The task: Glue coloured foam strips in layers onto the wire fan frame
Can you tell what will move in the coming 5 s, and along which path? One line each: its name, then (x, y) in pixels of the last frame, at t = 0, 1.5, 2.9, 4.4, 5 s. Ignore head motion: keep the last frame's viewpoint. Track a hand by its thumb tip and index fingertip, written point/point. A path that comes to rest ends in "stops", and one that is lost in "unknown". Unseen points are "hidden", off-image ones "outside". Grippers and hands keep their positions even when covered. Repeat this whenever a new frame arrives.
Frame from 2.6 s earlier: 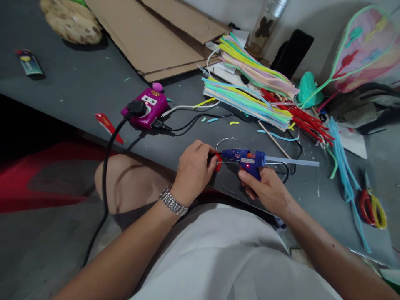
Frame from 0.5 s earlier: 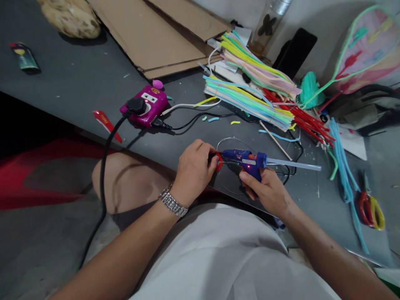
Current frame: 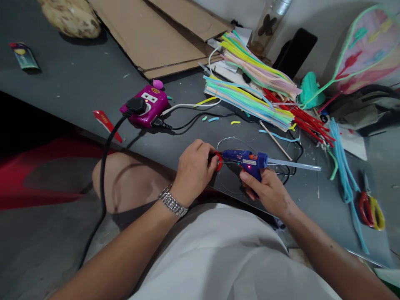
blue hot glue gun: (249, 161) (255, 170) stops
left hand: (214, 156)/(215, 156) (212, 167)/(218, 168) (214, 167)/(220, 168) (213, 165)/(216, 169) (213, 165)/(215, 170)
right hand: (239, 172)/(246, 186) (246, 182)/(253, 192) (248, 183)/(249, 192) (247, 182)/(254, 194) (246, 182)/(254, 193)

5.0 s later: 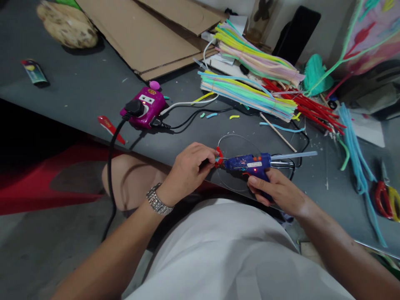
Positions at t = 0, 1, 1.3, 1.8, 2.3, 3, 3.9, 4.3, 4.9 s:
blue hot glue gun: (252, 165) (254, 166) (253, 167) (335, 157) (340, 183) hidden (335, 178) stops
wooden stick: (278, 133) (278, 133) (278, 133) (278, 133) (278, 133) (276, 129) (225, 110) (224, 111) (229, 112)
left hand: (213, 161)/(214, 166) (213, 162)/(214, 166) (213, 162)/(214, 167) (213, 162)/(215, 165) (214, 164)/(216, 165) (207, 158)/(222, 156) stops
right hand: (245, 176)/(255, 187) (247, 178)/(256, 191) (246, 180)/(256, 192) (332, 166)/(316, 167) (349, 179)/(342, 193) (286, 143)/(287, 146) (210, 125)/(220, 131) (211, 128)/(220, 133) (214, 131)/(224, 137)

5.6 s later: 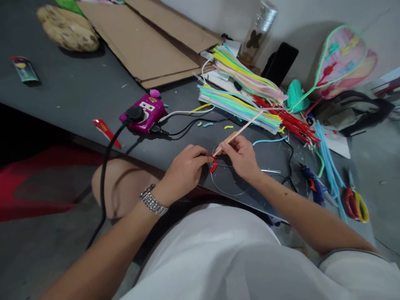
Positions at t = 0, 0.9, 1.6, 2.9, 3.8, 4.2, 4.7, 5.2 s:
wire fan frame with coloured strips: (231, 168) (230, 162) (227, 156) (228, 156) (228, 156) (228, 161) (227, 158) (234, 165)
wooden stick: (238, 133) (238, 184) (227, 168) (221, 169) (227, 146) (232, 143) (221, 145) (262, 145)
left hand: (201, 161)/(215, 162) (211, 163)/(213, 162) (213, 164)/(213, 163) (212, 165)/(213, 163) (213, 164)/(213, 163) (212, 164)/(213, 163) (212, 163)/(213, 162) (208, 162)/(214, 162)
right hand: (220, 142)/(223, 148) (219, 180)/(215, 184) (216, 170)/(210, 174) (214, 170)/(211, 175) (216, 161)/(220, 167) (221, 152)/(228, 160) (214, 156)/(223, 163) (256, 145)/(257, 150)

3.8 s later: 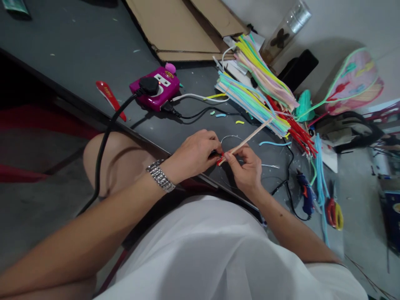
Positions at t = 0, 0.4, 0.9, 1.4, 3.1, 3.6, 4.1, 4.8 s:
wire fan frame with coloured strips: (233, 152) (233, 156) (232, 154) (238, 161) hidden (242, 164) (238, 159) (234, 165)
wooden stick: (248, 140) (253, 138) (241, 138) (276, 144) (337, 189) (333, 187) (329, 185) (329, 185)
right hand: (226, 154)/(228, 160) (232, 146)/(237, 155) (225, 149)/(232, 157) (270, 144)/(267, 149) (332, 194)/(327, 195) (332, 181)/(325, 180) (241, 159)/(237, 164) (231, 161)/(227, 162)

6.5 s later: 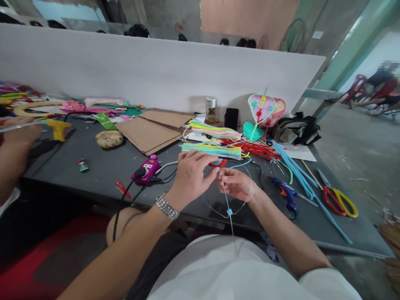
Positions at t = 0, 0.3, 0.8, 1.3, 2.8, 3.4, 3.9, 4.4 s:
wire fan frame with coloured strips: (226, 192) (224, 192) (228, 187) (228, 187) (228, 178) (216, 182) (216, 182) (208, 177)
light blue fuzzy strip: (241, 165) (241, 165) (241, 165) (241, 165) (241, 165) (241, 165) (241, 165) (233, 167)
left hand: (216, 167)/(218, 162) (213, 165)/(217, 162) (198, 155)/(198, 150) (220, 169)/(215, 175) unknown
right hand: (221, 179)/(222, 178) (219, 179)/(221, 178) (225, 174)/(226, 174) (224, 174)/(224, 175) (228, 168)/(227, 170) (220, 172)/(219, 172) (218, 171)/(217, 174) (234, 161)/(237, 162)

